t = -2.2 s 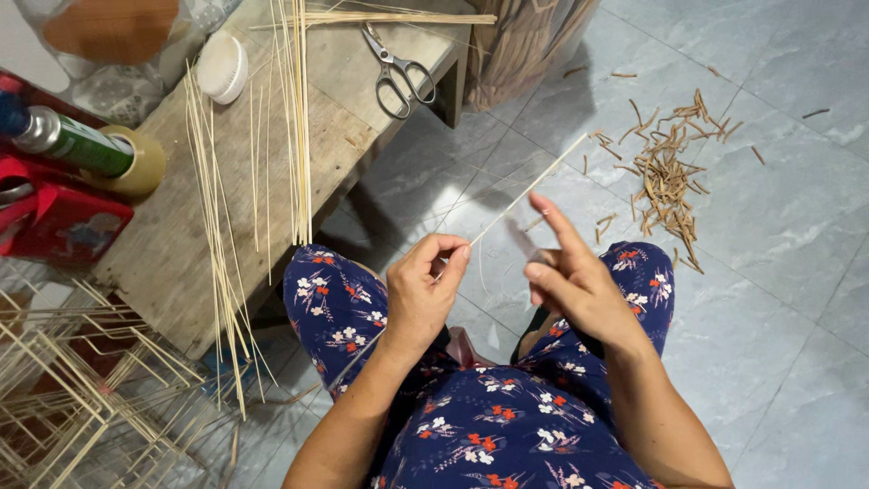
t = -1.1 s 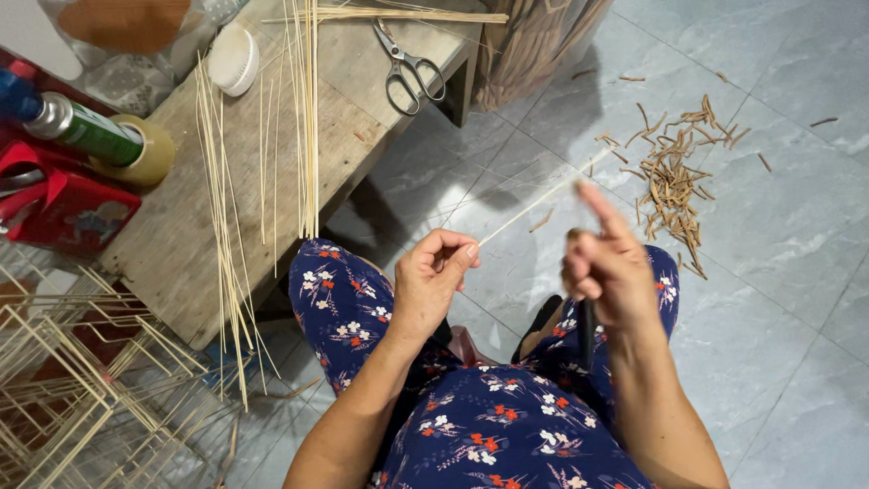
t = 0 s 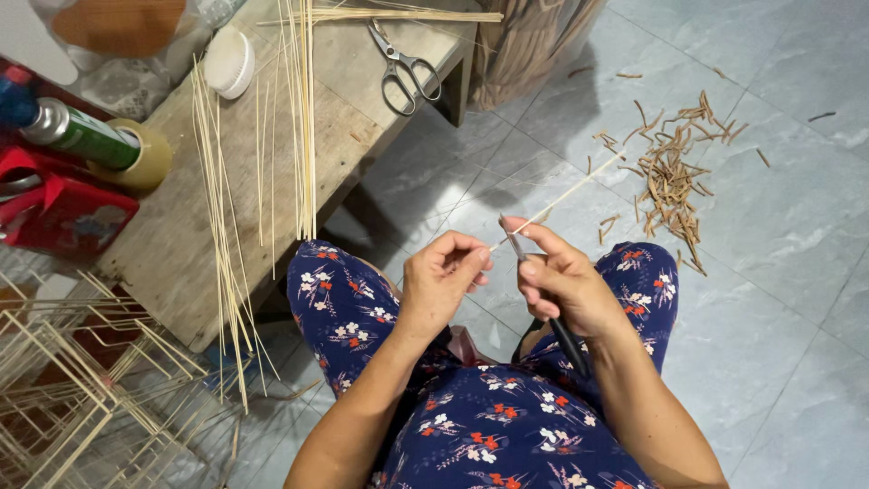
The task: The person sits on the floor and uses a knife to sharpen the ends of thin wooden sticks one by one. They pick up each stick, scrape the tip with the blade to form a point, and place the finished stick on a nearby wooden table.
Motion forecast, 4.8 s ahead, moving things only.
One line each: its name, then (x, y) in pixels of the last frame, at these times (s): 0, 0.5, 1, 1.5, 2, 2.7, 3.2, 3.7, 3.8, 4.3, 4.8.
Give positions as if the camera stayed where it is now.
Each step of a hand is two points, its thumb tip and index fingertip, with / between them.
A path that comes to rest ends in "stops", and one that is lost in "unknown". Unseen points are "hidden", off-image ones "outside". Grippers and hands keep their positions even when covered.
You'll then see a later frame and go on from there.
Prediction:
black-handled knife: (542, 295) (672, 262) (657, 269) (599, 279) (544, 289) (537, 288) (542, 286) (542, 287) (548, 280) (533, 293) (550, 278)
thin pale wooden stick: (492, 249) (609, 192) (543, 194) (444, 178) (522, 200) (574, 177) (549, 210) (510, 252) (502, 257) (476, 283) (463, 296)
left hand: (481, 253)/(484, 254) (367, 224)/(373, 224) (523, 273)/(522, 232) (457, 192)/(463, 170) (478, 266)/(501, 268) (472, 285)/(486, 279) (457, 298)/(468, 281) (470, 289)/(482, 281) (465, 294)/(476, 286) (469, 291)/(481, 280) (459, 301)/(474, 296)
right hand: (524, 266)/(508, 224) (698, 215)/(675, 178) (698, 232)/(678, 191) (561, 317)/(523, 298) (521, 269)/(510, 225) (515, 267)/(503, 245) (520, 263)/(511, 246) (521, 262)/(511, 248) (529, 253)/(521, 242) (512, 269)/(503, 251) (533, 251)/(522, 240)

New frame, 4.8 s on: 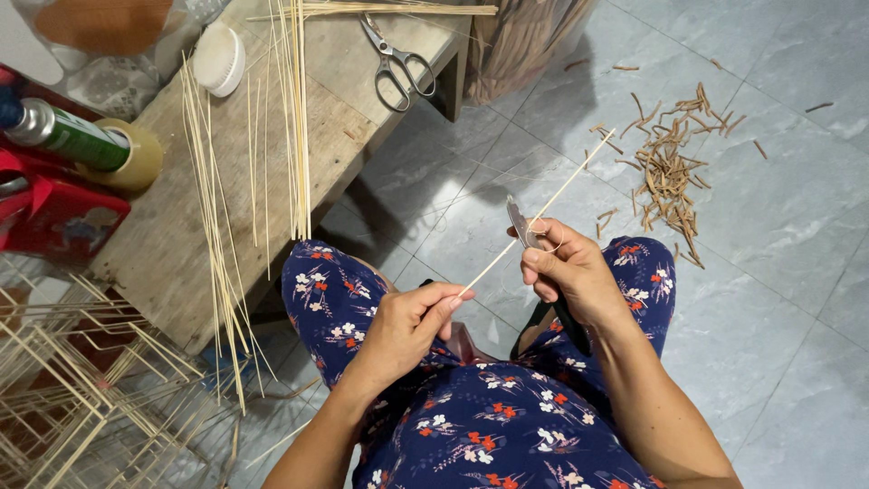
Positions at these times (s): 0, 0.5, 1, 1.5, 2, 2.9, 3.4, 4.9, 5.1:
black-handled knife: (546, 274) (568, 264) (590, 247) (595, 260) (553, 283) (573, 276) (645, 239) (544, 293) (582, 276)
thin pale wooden stick: (459, 293) (439, 311) (428, 319) (408, 314) (435, 291) (445, 320) (409, 333) (569, 201) (614, 184)
left hand: (455, 298)/(470, 294) (436, 311)/(452, 306) (429, 320)/(442, 313) (407, 315)/(422, 308) (435, 291)/(450, 285) (437, 322)/(456, 324) (406, 335)/(423, 334) (473, 274)/(487, 267) (454, 283)/(466, 282)
right hand: (529, 248)/(518, 237) (553, 230)/(544, 219) (579, 212)/(568, 198) (582, 209)/(582, 177) (533, 254)/(528, 214) (558, 249)/(543, 226) (645, 194)/(638, 160) (529, 269)/(511, 233) (559, 248)/(543, 211)

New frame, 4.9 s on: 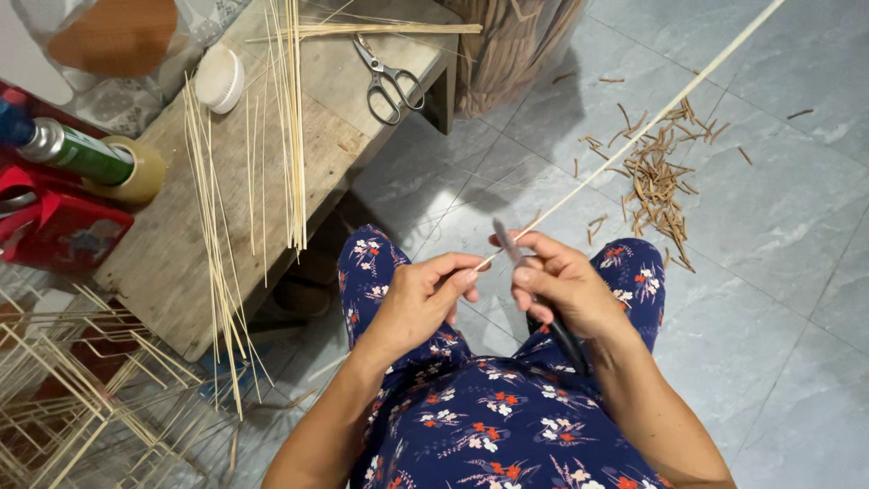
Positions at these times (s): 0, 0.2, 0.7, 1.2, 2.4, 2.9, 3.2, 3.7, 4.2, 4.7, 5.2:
black-handled knife: (538, 293) (574, 276) (542, 279) (550, 283) (550, 286) (563, 270) (598, 248) (535, 286) (519, 296) (521, 299) (505, 309)
thin pale wooden stick: (559, 204) (602, 187) (569, 184) (592, 178) (584, 184) (593, 180) (605, 183) (577, 176) (588, 163) (585, 161) (588, 146)
left hand: (470, 276)/(482, 269) (451, 285)/(463, 285) (453, 288)/(464, 287) (452, 287)/(461, 286) (456, 293)/(463, 291) (448, 300)/(457, 298) (432, 307)/(442, 305) (450, 292)/(459, 287) (460, 281)/(469, 278) stops
right hand: (523, 270)/(506, 236) (551, 249)/(535, 215) (521, 258)/(507, 238) (526, 260)/(515, 232) (525, 261)/(514, 238) (544, 242)/(534, 229) (589, 212)/(578, 198) (512, 266)/(499, 240) (498, 279)/(486, 253) (501, 279)/(487, 252) (482, 298)/(466, 262)

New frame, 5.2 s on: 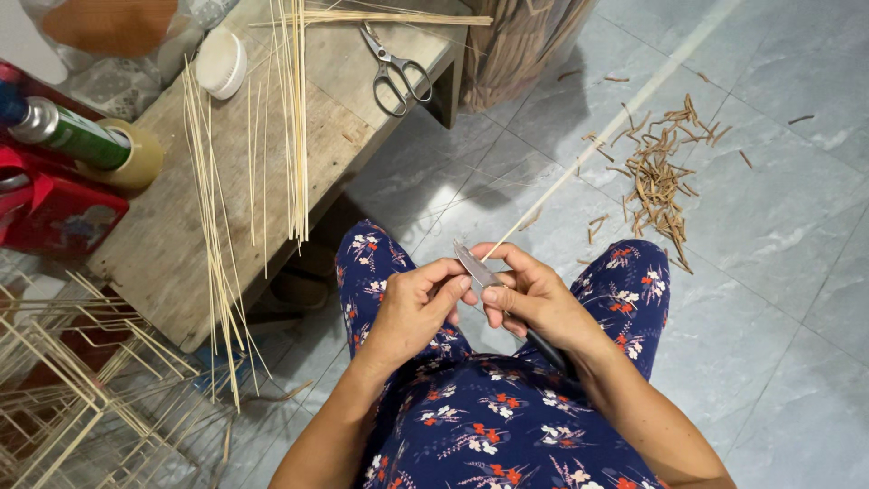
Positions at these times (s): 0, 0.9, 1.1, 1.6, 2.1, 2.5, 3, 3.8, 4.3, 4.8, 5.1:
black-handled knife: (509, 304) (552, 277) (551, 278) (578, 271) (551, 287) (543, 296) (538, 304) (529, 314) stops
thin pale wooden stick: (600, 140) (599, 157) (602, 156) (356, 129) (198, 188) (207, 216) hidden hidden hidden hidden hidden
left hand: (464, 278)/(473, 275) (437, 295)/(448, 292) (427, 300)/(439, 297) (314, 277)/(322, 271) (224, 329)/(222, 320) (226, 350)/(224, 345) (247, 285)/(242, 280) (298, 198)/(293, 201) (306, 211)/(304, 201) (266, 209)/(260, 203) (298, 195)/(296, 194)
right hand: (487, 292)/(471, 255) (528, 252)/(516, 228) (528, 244)/(516, 223) (562, 233)/(550, 203) (529, 250)/(516, 235) (519, 257)/(506, 245) (513, 264)/(500, 253) (508, 275)/(495, 267) stops

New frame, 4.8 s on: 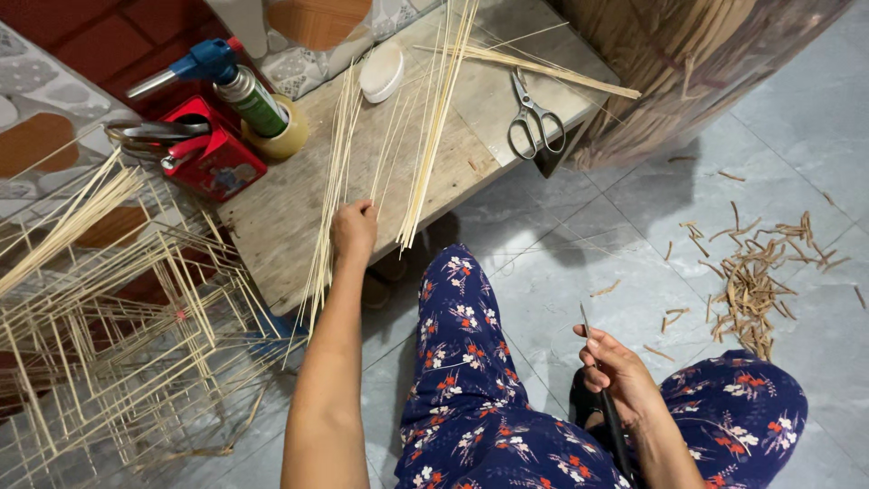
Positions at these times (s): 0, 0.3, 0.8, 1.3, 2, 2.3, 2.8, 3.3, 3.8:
black-handled knife: (603, 391) (601, 389) (603, 391) (602, 392) (603, 398) (595, 401) (595, 402) (641, 390) hidden
thin pale wooden stick: hidden hidden hidden hidden hidden hidden (421, 120) (586, 196) (684, 234)
yellowish bamboo strip: hidden hidden hidden hidden (438, 129) (445, 152) (455, 166) stops
left hand: (372, 207)/(368, 201) (403, 203)/(401, 202) (404, 188)/(402, 193) (422, 191)/(412, 191) (416, 188)/(413, 192) (423, 203)/(423, 199) (429, 201)/(437, 197) (588, 271)/(602, 249) (663, 312)/(690, 311)
right hand: (593, 341)/(577, 330) (590, 342)/(575, 331) (593, 343)/(578, 332) (591, 342)/(576, 332) (587, 356)/(569, 339) (575, 362)/(560, 345) (576, 360)/(561, 345) (604, 369)/(612, 334) (654, 388)/(655, 372)

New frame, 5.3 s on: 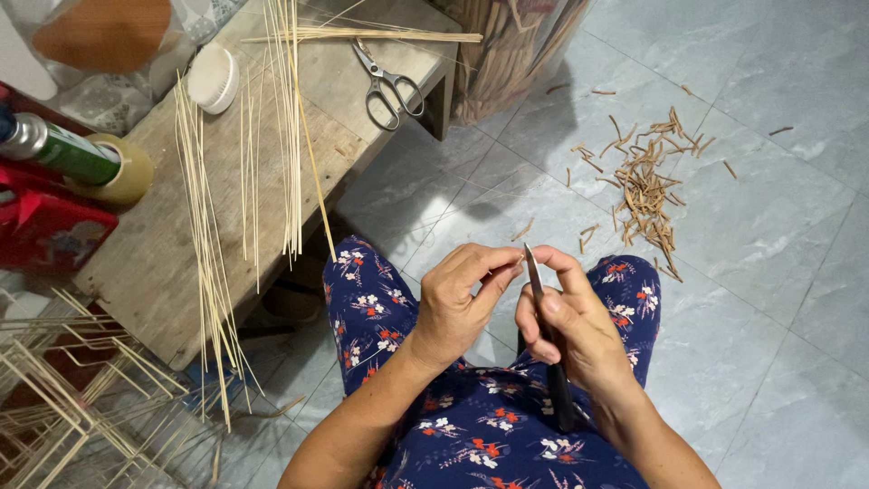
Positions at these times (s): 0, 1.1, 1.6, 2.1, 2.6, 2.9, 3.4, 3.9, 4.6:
black-handled knife: (549, 336) (537, 333) (534, 329) (530, 325) (528, 322) (535, 322) (541, 326) (528, 322) (519, 325)
thin pale wooden stick: (523, 258) (515, 256) (513, 252) (510, 245) (509, 243) (511, 248) (511, 250) (503, 253) (481, 239)
left hand: (517, 268)/(516, 255) (508, 265)/(513, 251) (506, 261)/(512, 250) (503, 255)/(507, 241) (503, 255)/(505, 239) (502, 264)/(507, 241) (502, 257)/(505, 244) (495, 255)/(493, 254) (475, 236)/(472, 226)
right hand: (553, 294)/(529, 253) (537, 293)/(525, 257) (533, 287)/(522, 256) (533, 273)/(518, 250) (531, 262)/(520, 250) (536, 262)/(522, 250) (545, 262)/(525, 255) (530, 265)/(514, 256) (502, 272)/(490, 251)

